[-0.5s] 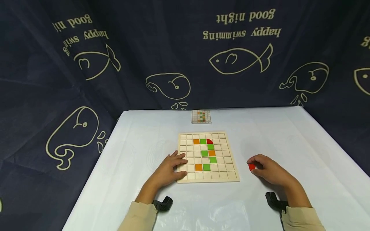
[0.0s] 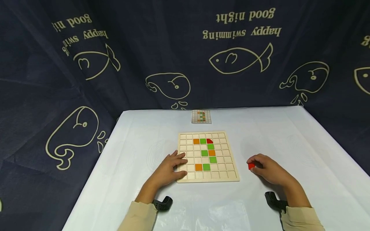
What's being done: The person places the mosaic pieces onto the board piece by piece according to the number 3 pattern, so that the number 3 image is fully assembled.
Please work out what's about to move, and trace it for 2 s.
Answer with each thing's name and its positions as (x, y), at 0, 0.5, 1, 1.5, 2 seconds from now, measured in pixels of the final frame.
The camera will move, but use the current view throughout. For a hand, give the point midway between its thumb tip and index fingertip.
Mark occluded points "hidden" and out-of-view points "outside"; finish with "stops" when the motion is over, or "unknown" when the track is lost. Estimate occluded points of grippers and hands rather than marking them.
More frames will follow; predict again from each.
red quarter-circle mosaic piece: (251, 166) (251, 166) (249, 164) (228, 163) (214, 166)
right hand: (251, 168) (249, 167) (248, 166) (227, 164) (214, 167)

